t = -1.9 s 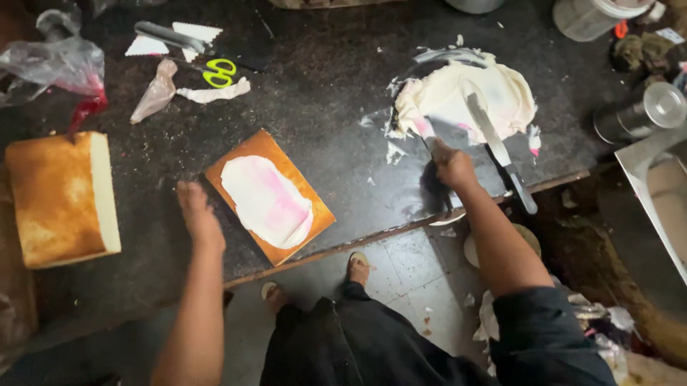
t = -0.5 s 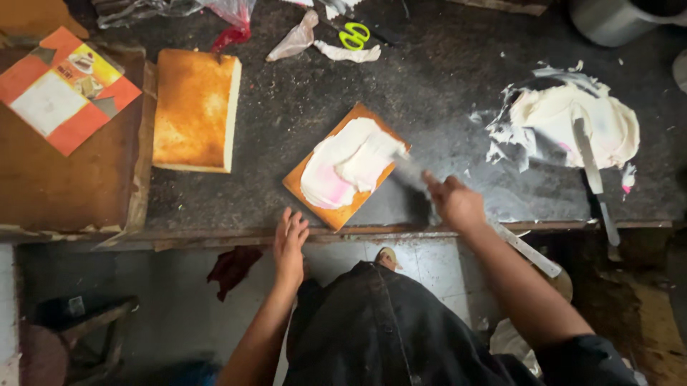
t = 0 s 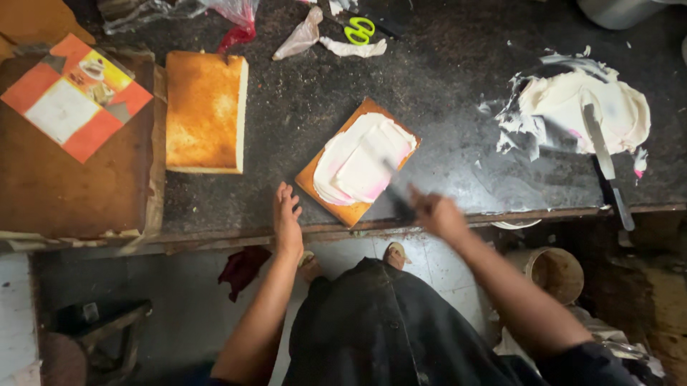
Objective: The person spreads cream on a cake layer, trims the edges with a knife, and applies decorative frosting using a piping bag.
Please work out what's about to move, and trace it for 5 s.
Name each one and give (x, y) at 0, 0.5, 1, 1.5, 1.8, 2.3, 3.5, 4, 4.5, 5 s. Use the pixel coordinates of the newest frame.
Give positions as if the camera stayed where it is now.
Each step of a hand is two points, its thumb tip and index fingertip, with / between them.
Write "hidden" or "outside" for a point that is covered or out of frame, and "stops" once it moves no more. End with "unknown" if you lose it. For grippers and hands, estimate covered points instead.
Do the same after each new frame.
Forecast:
cream-covered cake layer: (359, 162) (368, 166) (377, 181) (396, 174) (396, 174) (396, 174) (424, 179) (451, 161) stops
long steel blade knife: (451, 223) (446, 186) (489, 166) (533, 249) (540, 251) (508, 251) (587, 188) (560, 227) (495, 263) (520, 258)
left hand: (283, 194)/(283, 183) (308, 175)/(297, 165) (369, 222)/(378, 221) (357, 213)/(366, 212) (320, 189)/(316, 182) (315, 169)/(317, 165) (352, 220)/(359, 222) (375, 207)/(388, 218) (371, 207)/(383, 218) (388, 212)/(397, 221)
right hand: (414, 214)/(403, 194) (439, 162)/(442, 162) (469, 159)/(468, 136) (497, 234)/(490, 213) (499, 232)/(488, 211) (476, 237)/(463, 215) (574, 163)/(583, 151) (530, 214)/(520, 207) (470, 237)/(467, 221) (498, 232)/(497, 214)

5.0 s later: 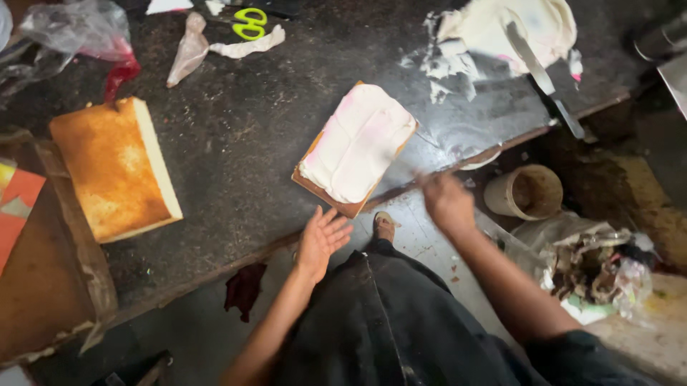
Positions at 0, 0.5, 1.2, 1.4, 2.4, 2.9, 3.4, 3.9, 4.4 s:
cream-covered cake layer: (355, 148) (355, 148) (355, 148) (355, 148) (355, 148) (355, 148) (317, 215) (323, 218) (325, 230)
long steel blade knife: (456, 206) (514, 291) outside (553, 334) (498, 159) (467, 250) (432, 258) (424, 266) (409, 222)
left hand: (319, 210)/(337, 210) (454, 212)/(457, 212) (546, 308)/(537, 295) (521, 264)/(519, 253) (381, 250)/(383, 237) (247, 271)/(234, 264) (249, 244)/(244, 229) (238, 238)/(259, 220) (264, 268)/(268, 252)
right hand: (429, 187)/(422, 170) (505, 263)/(515, 248) (547, 365)/(564, 355) (550, 315)/(556, 296) (474, 140)/(467, 128) (438, 242)/(419, 228) (397, 253)/(391, 237) (393, 265)/(386, 255) (400, 193)/(400, 193)

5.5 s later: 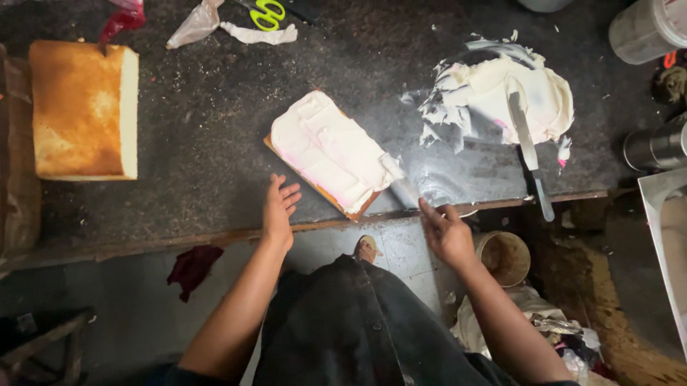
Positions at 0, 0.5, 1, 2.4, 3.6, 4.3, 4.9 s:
long steel blade knife: (445, 233) (416, 239) (433, 205) (416, 234) (373, 223) (320, 235) (348, 222)
left hand: (273, 179)/(286, 175) (245, 169)/(258, 166) (250, 113)/(259, 108) (264, 210)/(281, 202) (254, 196)/(280, 195) stops
right hand: (425, 222)/(420, 202) (396, 223)/(386, 204) (417, 196)/(419, 176) (394, 219)/(393, 199) (356, 212)/(358, 191) (303, 222)/(299, 204) (332, 207)/(329, 191)

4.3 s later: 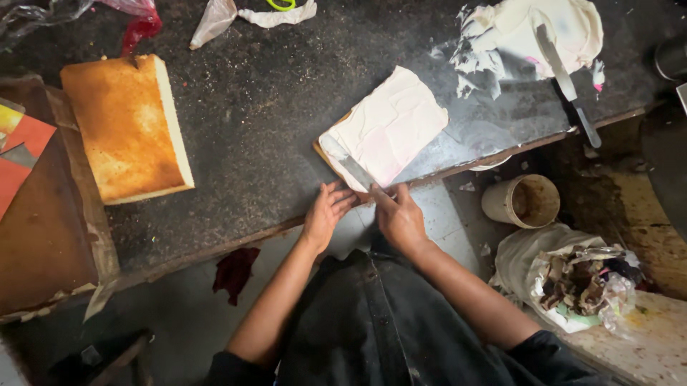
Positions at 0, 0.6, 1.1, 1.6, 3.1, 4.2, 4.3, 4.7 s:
long steel blade knife: (399, 212) (421, 195) (438, 183) (455, 168) (461, 182) (439, 187) (414, 206) (463, 101)
left hand: (321, 187)/(341, 181) (321, 188)/(339, 185) (318, 188)/(336, 186) (318, 188)/(336, 187) (323, 185)/(339, 185) (316, 189)/(334, 188) (318, 197)/(335, 194) (435, 201)/(444, 198)
right hand: (380, 203)/(373, 187) (402, 184)/(397, 169) (420, 174)/(414, 158) (435, 159)/(429, 143) (436, 173)/(430, 161) (410, 179)/(404, 167) (393, 197)/(384, 186) (474, 111)/(471, 114)

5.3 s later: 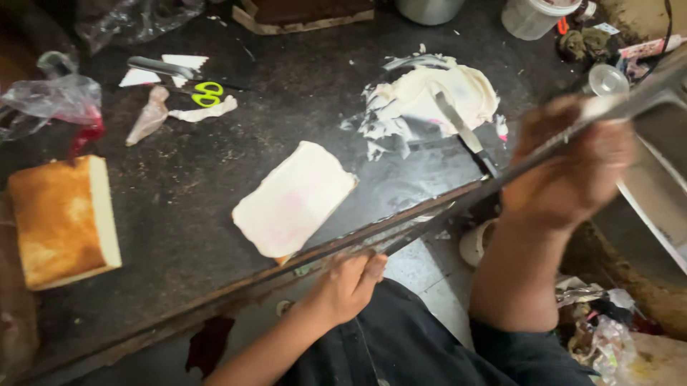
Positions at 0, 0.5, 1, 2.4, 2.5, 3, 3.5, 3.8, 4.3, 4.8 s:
cream-covered cake layer: (293, 200) (293, 200) (293, 200) (300, 212) (300, 212) (297, 212) (297, 213) (300, 211) (305, 199) (305, 199)
long steel blade knife: (505, 180) (416, 190) (348, 134) (307, 255) (309, 252) (328, 234) (351, 215) (364, 204) (406, 165) (448, 127)
left hand: (381, 258)/(377, 273) (344, 259)/(335, 277) (343, 239)/(347, 264) (289, 281)/(278, 279) (288, 282)/(279, 280) (285, 283)/(275, 282) (283, 284)/(276, 282) (287, 285)/(278, 287) (300, 298)/(296, 294) (392, 208)/(389, 228)
right hand: (604, 134)/(583, 124) (527, 99)/(523, 95) (342, 187)/(337, 168) (318, 271)/(326, 272) (320, 268)/(330, 270) (339, 250)/(349, 253) (360, 228)/(370, 232) (375, 217)/(384, 221) (410, 190)/(410, 199) (473, 99)/(486, 110)

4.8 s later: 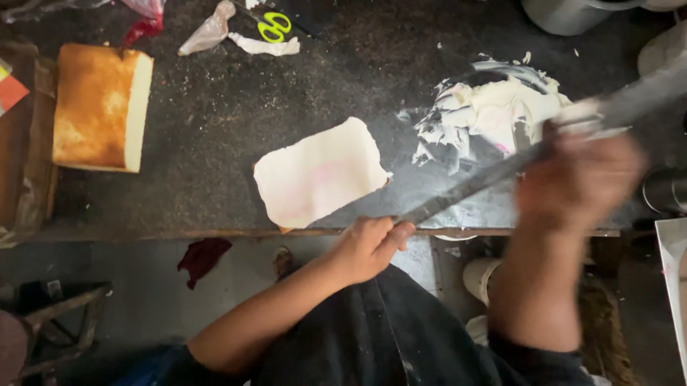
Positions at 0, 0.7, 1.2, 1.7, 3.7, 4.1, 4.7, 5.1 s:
cream-covered cake layer: (320, 174) (320, 174) (303, 160) (294, 140) (301, 138) (308, 143) (319, 166) (306, 171)
long steel blade knife: (515, 163) (453, 96) (397, 141) (360, 165) (367, 127) (395, 139) (394, 164) (379, 187)
left hand: (406, 228)/(395, 244) (386, 218)/(379, 205) (280, 226)/(278, 207) (233, 146)/(251, 137) (318, 232)/(316, 244) (269, 132)/(266, 138) (331, 84)/(330, 110) (336, 242)/(344, 245)
right hand: (566, 141)/(575, 160) (402, 181)/(405, 157) (389, 174)/(386, 162) (358, 179)/(361, 168) (421, 188)/(414, 169) (382, 173)/(381, 164) (388, 203)/(393, 198) (379, 214)/(382, 206)

